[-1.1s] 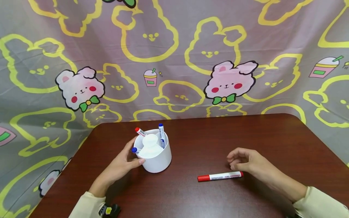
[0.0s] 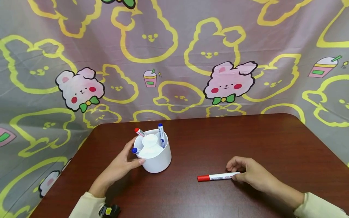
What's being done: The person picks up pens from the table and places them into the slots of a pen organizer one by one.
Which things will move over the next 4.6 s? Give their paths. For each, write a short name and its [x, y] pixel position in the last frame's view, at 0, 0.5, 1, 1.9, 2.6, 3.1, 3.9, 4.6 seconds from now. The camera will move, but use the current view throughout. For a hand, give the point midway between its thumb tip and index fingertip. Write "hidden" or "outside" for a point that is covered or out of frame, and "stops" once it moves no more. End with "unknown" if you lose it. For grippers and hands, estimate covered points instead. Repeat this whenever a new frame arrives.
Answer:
red-capped white marker: [220, 176] [220, 176] [218, 173] [216, 167] [201, 148] [192, 142] [175, 134] [166, 137]
right hand: [229, 175] [229, 176] [227, 174] [223, 163] [210, 144] [201, 134] [184, 127] [171, 127]

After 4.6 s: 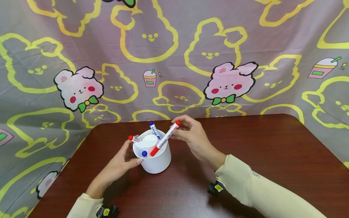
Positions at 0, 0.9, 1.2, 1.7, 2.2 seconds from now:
right hand: [171, 127] [165, 130] [164, 129] [163, 132] [163, 133]

